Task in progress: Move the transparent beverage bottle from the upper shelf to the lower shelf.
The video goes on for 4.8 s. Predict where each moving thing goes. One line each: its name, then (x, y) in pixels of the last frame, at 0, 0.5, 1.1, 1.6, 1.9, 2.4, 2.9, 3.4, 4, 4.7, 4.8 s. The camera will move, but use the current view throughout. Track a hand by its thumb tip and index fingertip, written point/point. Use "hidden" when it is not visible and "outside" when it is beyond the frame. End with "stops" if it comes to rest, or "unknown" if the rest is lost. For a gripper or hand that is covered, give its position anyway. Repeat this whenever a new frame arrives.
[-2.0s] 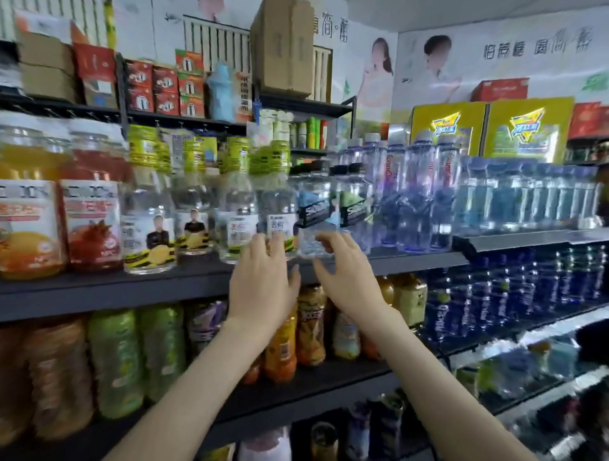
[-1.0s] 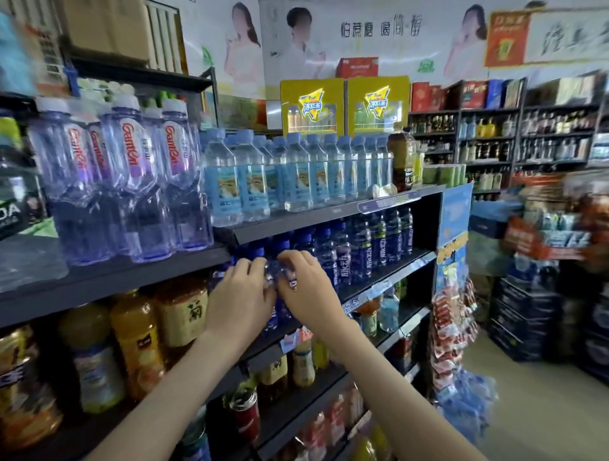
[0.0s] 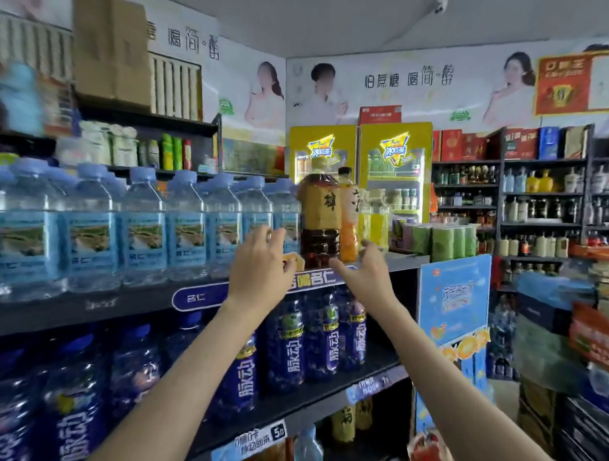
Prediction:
large dark tea bottle with yellow label and cap: (320, 217) (324, 213) (349, 326) outside outside outside outside outside outside outside outside
left hand: (291, 254)/(280, 229) (310, 253)/(303, 234) (381, 327)/(325, 310) outside outside outside outside outside outside outside outside
right hand: (331, 257)/(358, 243) (304, 233)/(331, 224) (362, 385)/(350, 322) outside outside outside outside outside outside outside outside

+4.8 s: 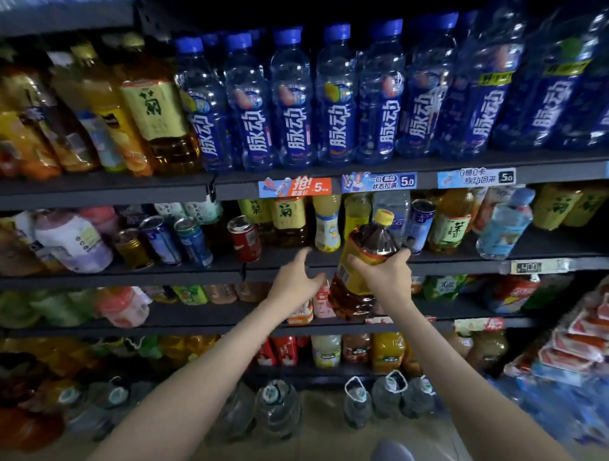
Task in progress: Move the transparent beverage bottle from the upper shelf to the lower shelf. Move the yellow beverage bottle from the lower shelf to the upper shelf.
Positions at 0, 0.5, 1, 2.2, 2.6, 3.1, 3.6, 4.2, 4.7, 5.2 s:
large dark tea bottle with yellow label and cap: (364, 266) (366, 262) (368, 253) (420, 261) (412, 270) (381, 252) (358, 224) stops
clear lemon soda bottle with yellow label: (357, 213) (357, 213) (357, 213) (357, 215) (356, 211) (326, 242) (308, 241) (311, 239) (310, 246) (338, 219)
left hand: (324, 269)/(310, 244) (333, 243)/(309, 212) (333, 238)/(313, 221) (364, 230)/(354, 202) (366, 218)/(342, 195) (340, 256)/(309, 225) (318, 248)/(289, 219) (320, 243)/(291, 217) (318, 248)/(287, 222) (353, 212)/(328, 184)
right hand: (349, 254)/(391, 252) (354, 256)/(395, 245) (358, 248)/(396, 238) (405, 256)/(445, 249) (403, 265)/(441, 257) (367, 248)/(405, 243) (333, 219)/(372, 214) (337, 237)/(377, 211) (334, 238)/(340, 232) (339, 234)/(346, 200)

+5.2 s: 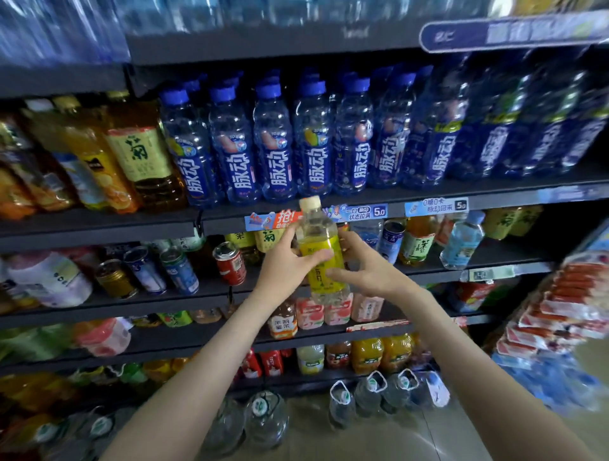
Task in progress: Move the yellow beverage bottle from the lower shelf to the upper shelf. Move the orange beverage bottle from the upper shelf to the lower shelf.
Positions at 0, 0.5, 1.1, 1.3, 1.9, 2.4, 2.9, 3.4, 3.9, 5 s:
clear lemon soda bottle with yellow label: (321, 252) (515, 134) outside outside outside outside outside outside outside outside
left hand: (334, 249)/(310, 221) (507, 144)/(473, 98) outside outside outside outside outside outside outside outside
right hand: (322, 269)/(327, 235) (487, 160)/(493, 114) outside outside outside outside outside outside outside outside/(608, 94)

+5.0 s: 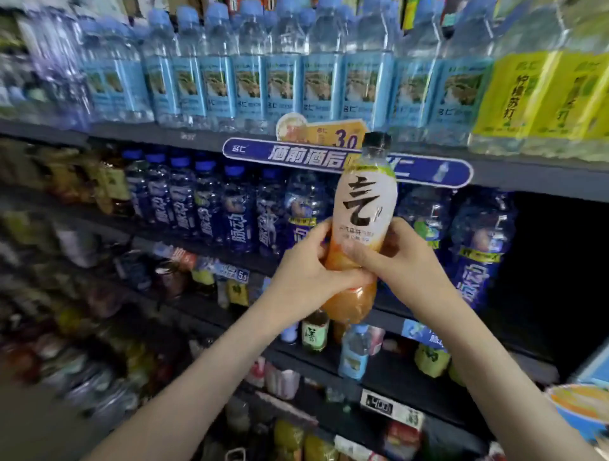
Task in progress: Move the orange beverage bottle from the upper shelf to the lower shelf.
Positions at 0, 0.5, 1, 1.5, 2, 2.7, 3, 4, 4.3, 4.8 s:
orange sparkling drink bottle with white label and black cap: (360, 228) (243, 297) (21, 272) outside outside outside outside outside outside outside
left hand: (376, 277)/(361, 221) (246, 331)/(227, 260) (11, 289)/(11, 251) outside outside outside outside outside outside outside
right hand: (341, 243)/(359, 226) (229, 311)/(259, 267) (7, 280)/(60, 232) outside outside outside outside outside outside outside

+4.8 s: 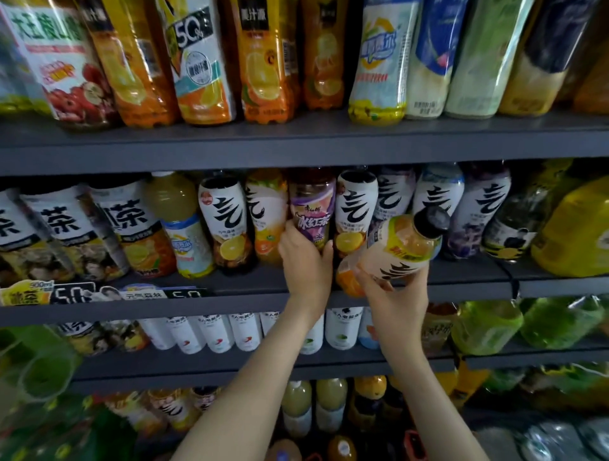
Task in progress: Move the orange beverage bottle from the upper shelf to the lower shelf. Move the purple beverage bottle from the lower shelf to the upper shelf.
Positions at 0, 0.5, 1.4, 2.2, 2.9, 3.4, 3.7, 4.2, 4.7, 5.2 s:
orange sparkling drink bottle with white label and black cap: (392, 252) (341, 244) (318, 229) (286, 231) stops
iced tea bottle with purple label and cap: (312, 211) (228, 273) (200, 254) (284, 84) outside hidden hidden outside outside outside
left hand: (330, 241)/(289, 217) (279, 285)/(252, 280) (238, 289)/(207, 255) (295, 214)/(260, 114) outside outside outside outside outside outside
right hand: (354, 270)/(390, 246) (311, 259)/(347, 238) (293, 244)/(334, 227) (207, 183)/(268, 94) outside unknown

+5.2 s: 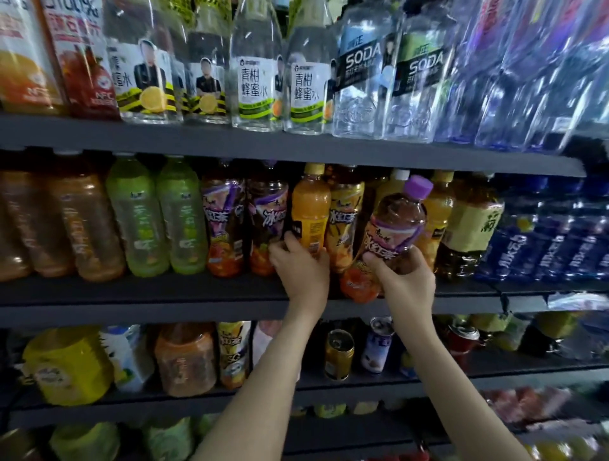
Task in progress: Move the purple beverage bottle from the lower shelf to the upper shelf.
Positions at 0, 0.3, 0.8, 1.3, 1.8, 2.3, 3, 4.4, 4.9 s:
iced tea bottle with purple label and cap: (388, 240) (382, 236) (347, 233) (312, 225) (302, 219) (302, 219) hidden hidden hidden
orange juice bottle with yellow cap: (310, 217) (272, 237) (267, 236) (229, 241) (219, 272) (198, 354) outside outside outside
left hand: (323, 248)/(288, 232) (305, 261)/(271, 244) (302, 262)/(272, 241) (262, 271)/(228, 242) (244, 301)/(214, 275) (185, 419)/(174, 325) outside outside outside
right hand: (364, 252)/(382, 242) (360, 249)/(378, 237) (332, 244)/(352, 229) (303, 258)/(332, 227) (265, 259)/(292, 240) (177, 370)/(208, 327) outside outside outside

